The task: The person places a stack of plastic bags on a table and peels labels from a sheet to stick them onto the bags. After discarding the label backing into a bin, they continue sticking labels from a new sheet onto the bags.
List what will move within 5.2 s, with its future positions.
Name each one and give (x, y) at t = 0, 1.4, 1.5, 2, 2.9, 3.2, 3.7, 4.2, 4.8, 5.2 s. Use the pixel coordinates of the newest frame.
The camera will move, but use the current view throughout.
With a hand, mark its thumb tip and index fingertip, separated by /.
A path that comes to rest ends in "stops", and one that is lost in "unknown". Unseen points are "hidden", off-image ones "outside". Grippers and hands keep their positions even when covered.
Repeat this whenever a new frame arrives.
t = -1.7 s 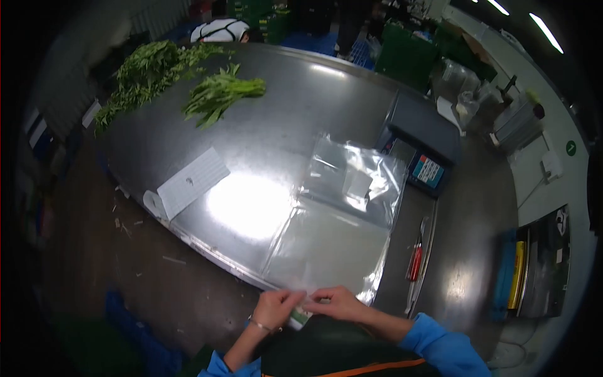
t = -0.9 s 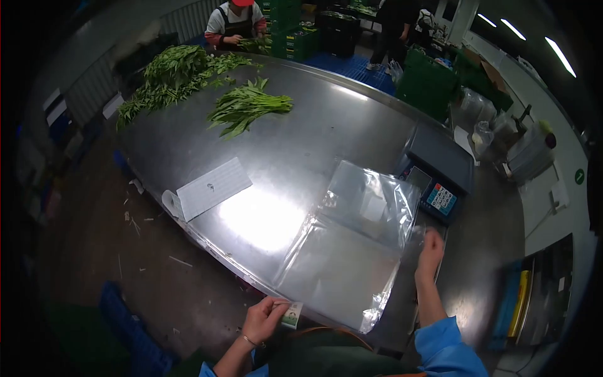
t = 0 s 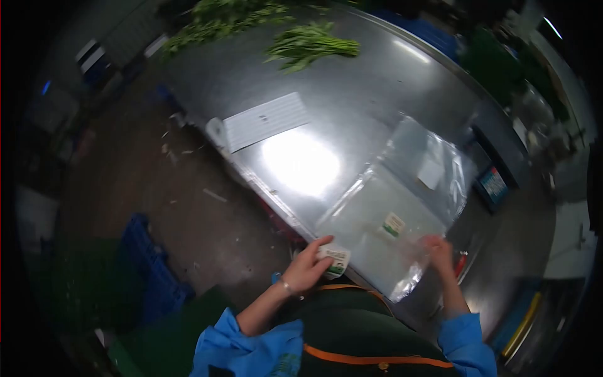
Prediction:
strip of green-and-white labels on white backing: (333, 260) (330, 239) (310, 246) (332, 263) (310, 263) (325, 254) (352, 265) (337, 293) (353, 273) (315, 259)
left hand: (330, 260)/(331, 239) (325, 246)/(318, 210) (308, 254)/(300, 202) (333, 256)/(334, 250) (316, 272)/(308, 228) (325, 252)/(331, 242) (355, 269)/(359, 251) (347, 280)/(346, 276) (355, 262)/(352, 259) (323, 263)/(310, 220)
right hand: (426, 242)/(424, 241) (393, 240)/(408, 224) (400, 249)/(417, 228) (399, 277)/(400, 273) (396, 262)/(402, 249) (454, 224)/(451, 221) (367, 266)/(365, 258) (412, 214)/(410, 208) (372, 260)/(375, 252) (401, 239)/(415, 222)

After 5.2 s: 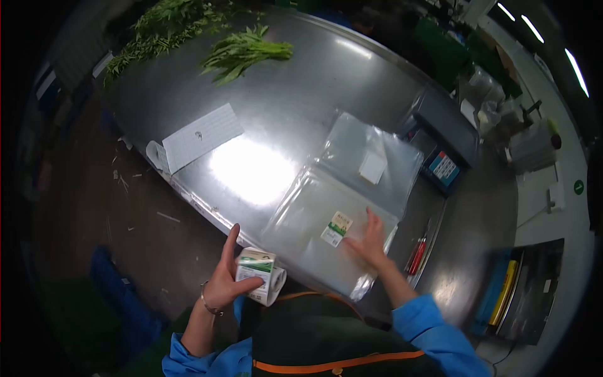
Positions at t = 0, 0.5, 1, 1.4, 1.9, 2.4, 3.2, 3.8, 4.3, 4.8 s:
strip of green-and-white labels on white backing: (257, 275) (287, 281) (284, 271) (280, 260) (287, 285) (308, 282) (301, 272) (303, 283) (296, 285) (292, 261)
clear plastic bag: (330, 231) (373, 191) hidden hidden hidden hidden hidden hidden hidden hidden
green-and-white label: hidden hidden hidden hidden hidden hidden (301, 272) (338, 221) (337, 231) (337, 231)
left hand: (264, 278)/(246, 236) (283, 266)/(287, 261) (284, 276)/(280, 250) (277, 261)/(285, 251) (281, 261)/(286, 262) (308, 276)/(303, 277) (294, 268)/(295, 252) (303, 277)/(297, 274) (288, 287)/(290, 272) (292, 261)/(282, 262)
right hand: (349, 239)/(361, 219) (427, 206)/(428, 200) (340, 239)/(357, 214) (369, 245)/(367, 244) (351, 263)/(350, 261) (341, 234)/(341, 225) (436, 199)/(441, 196) (348, 212)/(347, 205) (351, 276)/(350, 264) (335, 248)/(339, 231)

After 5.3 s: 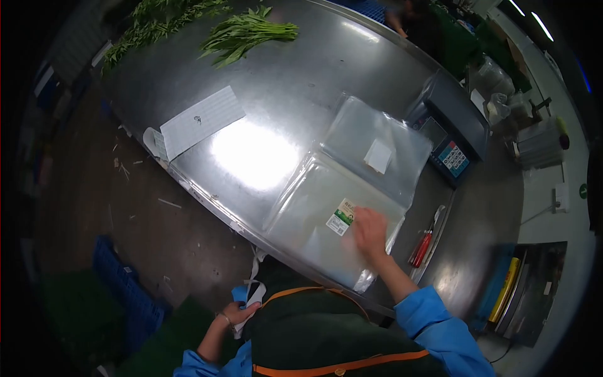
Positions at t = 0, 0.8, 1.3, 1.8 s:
strip of green-and-white labels on white backing: (251, 302) (33, 235) (62, 264) (91, 252)
right hand: (354, 226)/(364, 205) (437, 175)/(443, 174) (140, 219)/(140, 213) (63, 203)/(46, 197)

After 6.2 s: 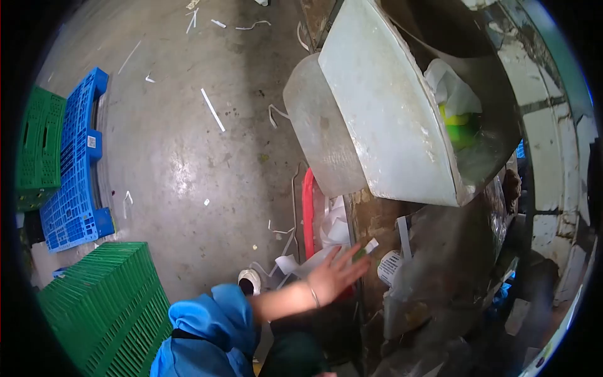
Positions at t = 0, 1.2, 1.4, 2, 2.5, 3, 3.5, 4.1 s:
strip of green-and-white labels on white backing: (332, 236) (332, 236) (332, 236) (331, 257) (328, 223) (329, 240) stops
white plastic box: (405, 108) (410, 91) (401, 86) stops
small yellowish roll: hidden hidden hidden (413, 309) (414, 309) (374, 344) hidden hidden
left hand: (349, 282)/(364, 268) (305, 208)/(300, 212) (289, 267)/(263, 240) (324, 313)/(329, 312) (341, 267)/(343, 263) (350, 376)/(360, 350) outside unknown
right hand: outside (453, 176)/(475, 160) (352, 294)/(358, 280) (364, 335)/(362, 330) (412, 318)/(423, 312) (368, 362)/(364, 349) outside outside

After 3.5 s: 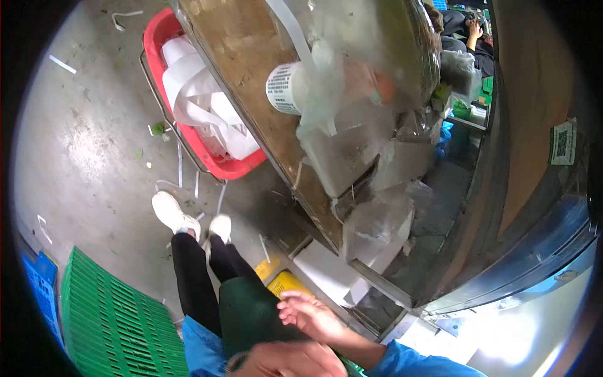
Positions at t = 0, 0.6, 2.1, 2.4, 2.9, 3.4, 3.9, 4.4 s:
wide sheet of small green stickers: hidden hidden hidden hidden (508, 242) (455, 240) stops
narrow strip of small green stickers: hidden hidden hidden (495, 337) (467, 348) (452, 348) (516, 341) (548, 309)
right hand: (295, 302)/(282, 293) (314, 360)/(307, 343) unknown

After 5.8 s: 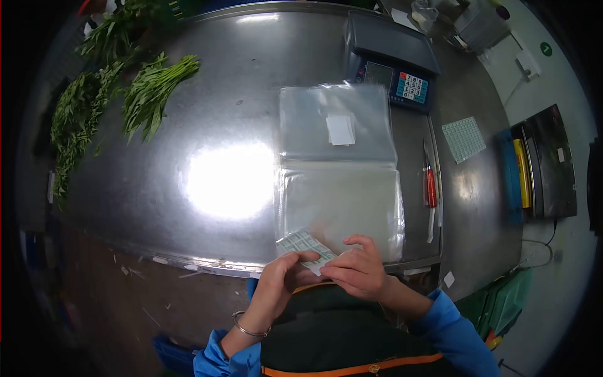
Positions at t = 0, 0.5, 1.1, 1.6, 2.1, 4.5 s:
stack of labelled clear plastic bags: (336, 125) (336, 125) (336, 125) (343, 136) (445, 130) hidden
narrow strip of small green stickers: (307, 250) (326, 238) (229, 210) hidden hidden hidden
left hand: (292, 256)/(313, 256) (298, 232)/(316, 230) (245, 218)/(236, 197) (334, 196)/(326, 176) (428, 139)/(434, 139) unknown
right hand: (332, 273)/(328, 271) (343, 238)/(329, 222) (426, 204)/(438, 170) (458, 258)/(475, 245) (439, 342)/(447, 343) unknown

